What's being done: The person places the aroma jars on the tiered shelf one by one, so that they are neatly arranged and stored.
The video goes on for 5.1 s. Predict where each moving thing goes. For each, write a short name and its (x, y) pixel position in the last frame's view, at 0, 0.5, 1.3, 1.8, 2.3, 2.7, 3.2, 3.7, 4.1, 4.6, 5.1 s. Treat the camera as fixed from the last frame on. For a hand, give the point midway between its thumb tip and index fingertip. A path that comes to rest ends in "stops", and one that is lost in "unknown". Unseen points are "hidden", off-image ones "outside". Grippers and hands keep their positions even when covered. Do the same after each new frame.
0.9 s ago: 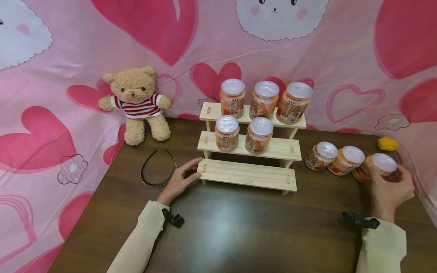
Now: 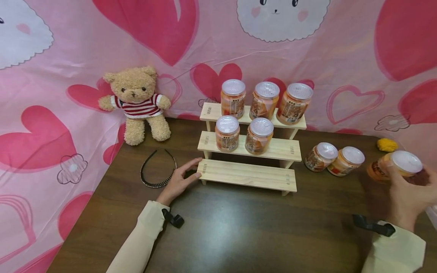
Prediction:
orange aroma jar with white lid: (395, 166) (404, 164) (385, 157) (366, 155) (344, 153) (326, 149) (307, 145) (293, 142) (290, 140) stops
right hand: (407, 161) (420, 159) (401, 154) (378, 151) (355, 148) (337, 141) (315, 138) (299, 134) (296, 132) (296, 133) (314, 137)

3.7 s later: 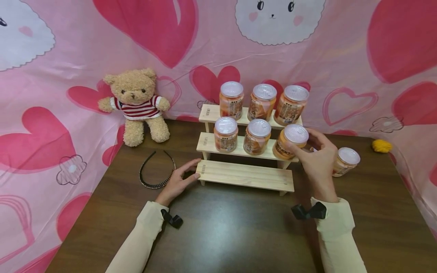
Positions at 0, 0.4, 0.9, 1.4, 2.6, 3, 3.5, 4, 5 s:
right hand: (296, 134) (293, 133) (293, 134) (310, 137) (356, 148) (360, 152) (354, 155) stops

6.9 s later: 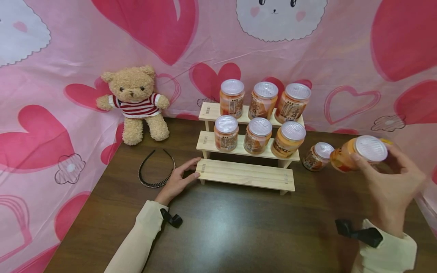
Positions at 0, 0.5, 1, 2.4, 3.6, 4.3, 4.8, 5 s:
orange aroma jar with white lid: (358, 154) (343, 155) (316, 158) (253, 168) (237, 166) stops
right hand: (370, 149) (354, 152) (326, 153) (254, 163) (235, 163) (241, 162) (261, 154) (274, 149)

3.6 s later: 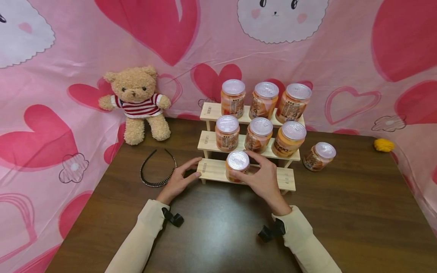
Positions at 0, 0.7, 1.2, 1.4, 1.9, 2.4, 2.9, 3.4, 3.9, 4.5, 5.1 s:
orange aroma jar with white lid: (319, 157) (319, 157) (319, 157) (319, 157) (319, 157) (319, 157) (319, 157) (318, 156) (318, 156) (320, 155) (329, 151)
right hand: (236, 162) (242, 161) (262, 153) (275, 149) (316, 138) (344, 136) (336, 141) (330, 146) (327, 150) (329, 149) (339, 144)

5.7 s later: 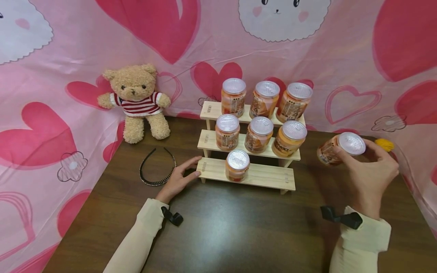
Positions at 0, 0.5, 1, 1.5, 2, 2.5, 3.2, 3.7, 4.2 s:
orange aroma jar with white lid: (341, 149) (344, 150) (341, 153) (319, 156) (303, 162) (288, 167) (277, 168) (273, 170) (270, 170)
right hand: (350, 143) (353, 146) (351, 150) (328, 151) (310, 156) (293, 161) (279, 163) (275, 165) (272, 166)

